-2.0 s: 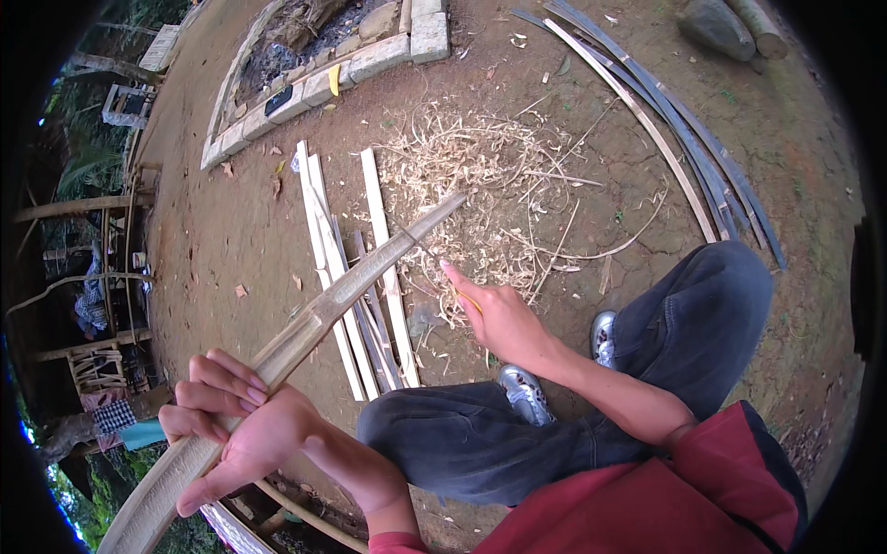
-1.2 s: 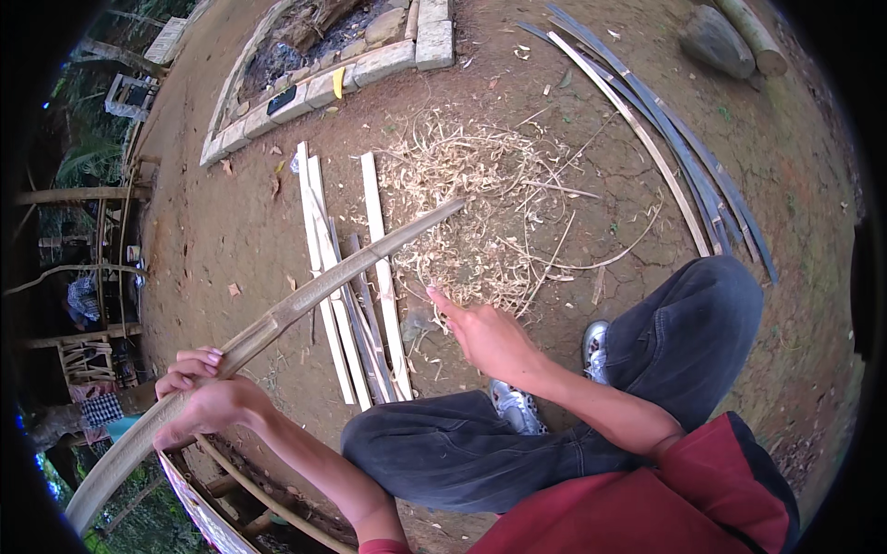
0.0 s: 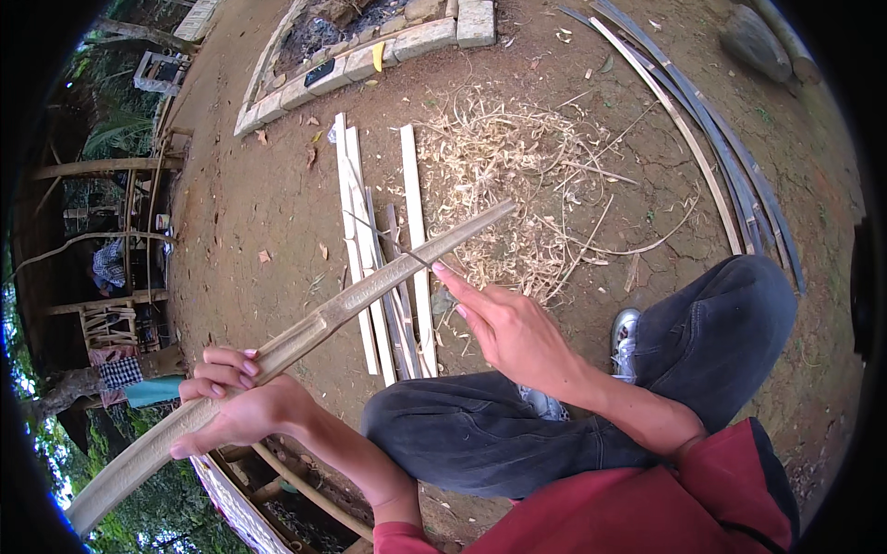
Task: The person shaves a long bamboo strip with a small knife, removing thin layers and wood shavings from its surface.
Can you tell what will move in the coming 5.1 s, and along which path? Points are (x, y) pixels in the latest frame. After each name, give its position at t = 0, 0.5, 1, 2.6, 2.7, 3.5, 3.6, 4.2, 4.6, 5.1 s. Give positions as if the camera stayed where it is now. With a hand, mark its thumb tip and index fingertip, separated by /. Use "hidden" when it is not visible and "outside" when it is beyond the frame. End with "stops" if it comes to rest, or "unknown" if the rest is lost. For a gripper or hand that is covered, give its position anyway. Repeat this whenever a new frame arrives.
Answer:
long bamboo strip: (302, 337) (339, 354) (334, 351) (349, 350) (348, 349) (348, 349) (353, 351) (337, 360) stops
small yellow-handled knife: (430, 267) (435, 285) (434, 284) (446, 276) (439, 284) (440, 280) (431, 287) (454, 270) (448, 275) (456, 273)
left hand: (178, 464)/(211, 391) (203, 523)/(240, 435) (201, 520)/(238, 430) (213, 533)/(251, 434) (216, 536)/(253, 436) (216, 533)/(253, 433) (220, 537)/(257, 437) (217, 518)/(265, 436) (223, 507)/(265, 425) (223, 506)/(268, 429)
right hand: (470, 315)/(447, 267) (476, 335)/(451, 281) (472, 342)/(437, 289) (476, 326)/(448, 277) (473, 332)/(441, 286) (480, 332)/(458, 284) (479, 323)/(457, 278) (488, 307)/(468, 264) stops

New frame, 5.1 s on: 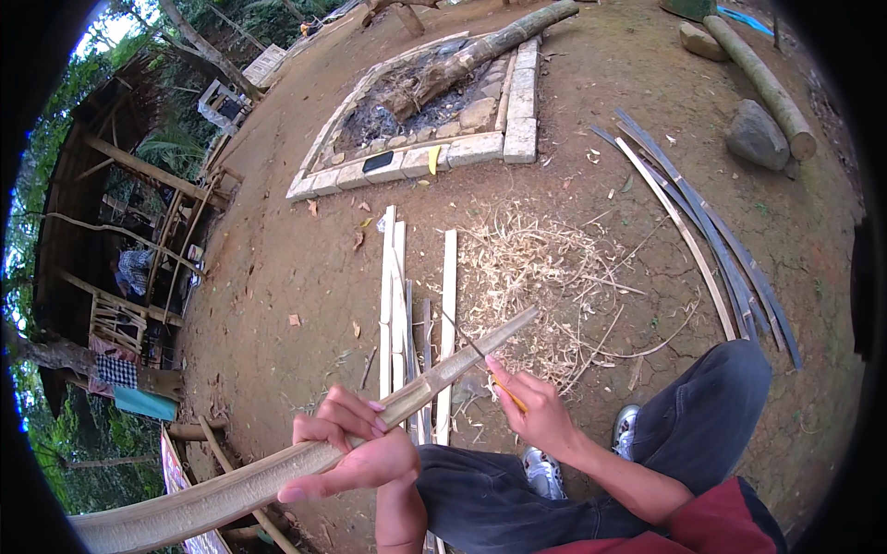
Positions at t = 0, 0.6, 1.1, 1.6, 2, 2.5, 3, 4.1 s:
long bamboo strip: (410, 396) (384, 390) (388, 391) (401, 389) (410, 390) (406, 390) (396, 392) (391, 390)
small yellow-handled knife: (488, 360) (504, 347) (485, 360) (489, 360) (470, 371) (518, 353) (447, 395) (487, 400)
left hand: (278, 494)/(334, 443) (257, 471)/(312, 427) (264, 477)/(318, 432) (265, 486)/(320, 435) (263, 494)/(317, 435) (262, 490)/(318, 434) (259, 485)/(308, 429) (252, 479)/(305, 429)
right hand: (509, 391)/(502, 356) (516, 379)/(512, 347) (500, 390)/(494, 350) (507, 393)/(500, 354) (499, 403)/(487, 364) (522, 385)/(515, 353) (480, 433)/(461, 393) (513, 435)/(497, 397)

